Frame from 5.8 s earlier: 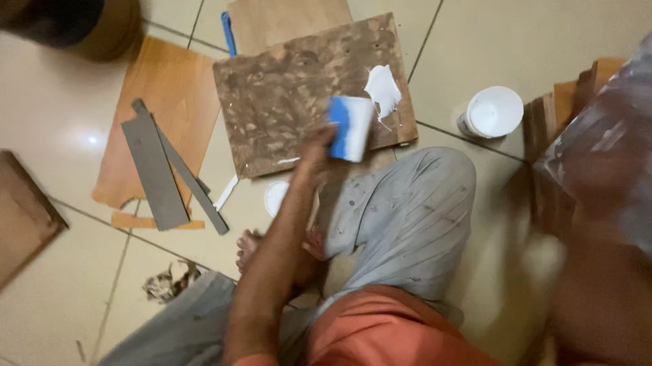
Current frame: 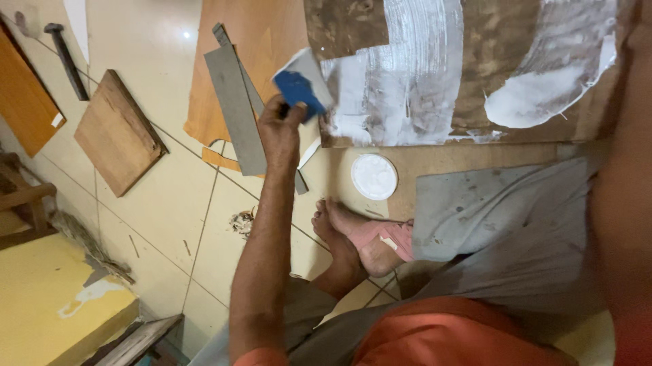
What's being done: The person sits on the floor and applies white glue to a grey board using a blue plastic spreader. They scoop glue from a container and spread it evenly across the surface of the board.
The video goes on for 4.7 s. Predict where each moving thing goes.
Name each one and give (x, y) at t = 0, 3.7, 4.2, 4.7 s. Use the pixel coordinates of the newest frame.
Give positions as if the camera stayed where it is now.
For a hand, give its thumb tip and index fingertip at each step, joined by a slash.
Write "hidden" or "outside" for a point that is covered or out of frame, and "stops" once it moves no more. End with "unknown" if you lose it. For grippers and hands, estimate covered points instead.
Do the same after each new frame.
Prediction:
blue plastic spreader: (303, 85) (343, 57) hidden hidden
left hand: (302, 106)/(299, 99) (317, 76)/(320, 72) (308, 125)/(306, 130) (356, 159)/(359, 156)

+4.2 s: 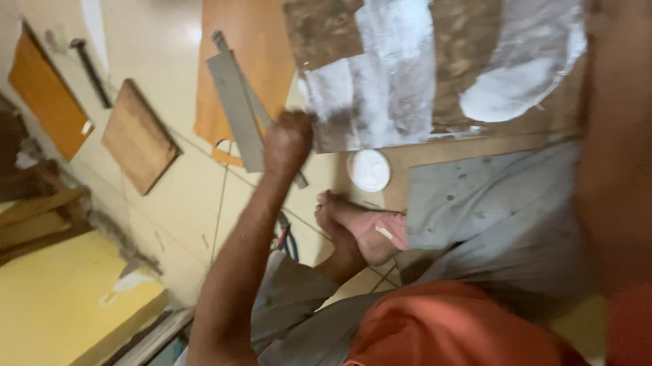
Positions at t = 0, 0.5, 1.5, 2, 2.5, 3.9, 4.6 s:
blue plastic spreader: hidden hidden (359, 117) (355, 95) (386, 171) (373, 88) (310, 76)
white glue tub: hidden outside outside (633, 72) (419, 122) outside outside
left hand: (303, 126)/(301, 131) (349, 156)/(352, 153) (355, 120)/(354, 115) (355, 114)/(342, 77) (368, 171)/(358, 175) (376, 121)/(375, 120) (307, 88)/(299, 81)

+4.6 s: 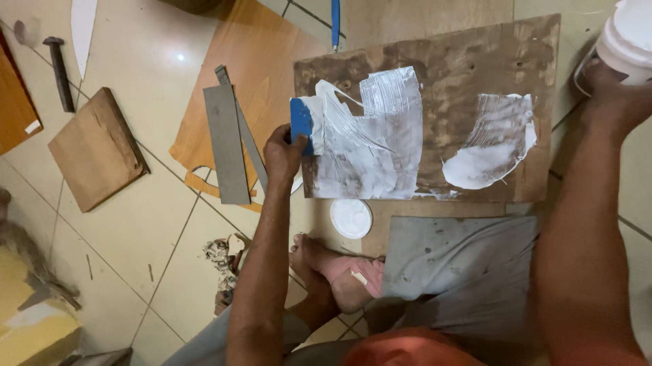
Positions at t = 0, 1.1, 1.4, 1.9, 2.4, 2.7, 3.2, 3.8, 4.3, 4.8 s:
blue plastic spreader: (307, 126) (406, 163) (287, 92) (274, 131) (267, 99) (340, 123) (284, 69) (345, 75) (372, 59) (404, 40)
white glue tub: (624, 46) (613, 64) stops
left hand: (303, 136)/(296, 129) (393, 176)/(400, 159) (290, 104)/(286, 101) (273, 133)/(265, 133) (269, 111)/(262, 111) (323, 133)/(320, 125) (277, 89)/(272, 89) (318, 72)/(325, 71) (321, 151)/(325, 152) (380, 37)/(383, 35)
right hand: (591, 55)/(640, 35) (599, 91)/(618, 63) (550, 77)/(552, 49) (541, 84)/(551, 48) (535, 89)/(537, 57) (537, 93)/(543, 66) (538, 85)/(554, 62) (538, 96)/(545, 70) (534, 90)/(545, 69) (535, 79)/(556, 46)

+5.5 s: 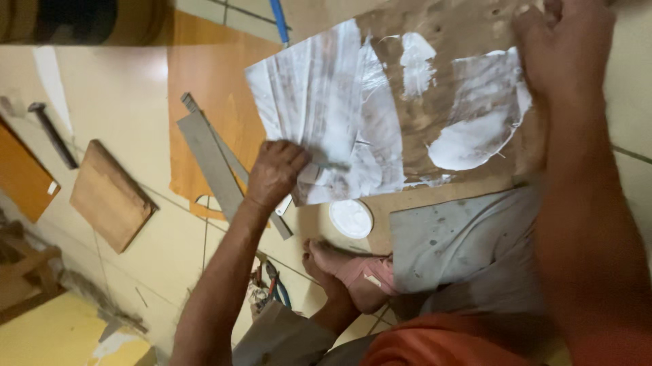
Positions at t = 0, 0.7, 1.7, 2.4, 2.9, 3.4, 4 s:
blue plastic spreader: (324, 163) hidden (338, 34) (396, 17) (449, 92) outside (413, 73)
left hand: (299, 161)/(308, 154) (325, 23)/(317, 19) (353, 55)/(344, 53) (395, 36)/(391, 23) (428, 117)/(428, 97) outside (387, 78)/(387, 76)
right hand: (524, 21)/(540, 14) (544, 15)/outside (550, 8)/outside outside outside outside outside

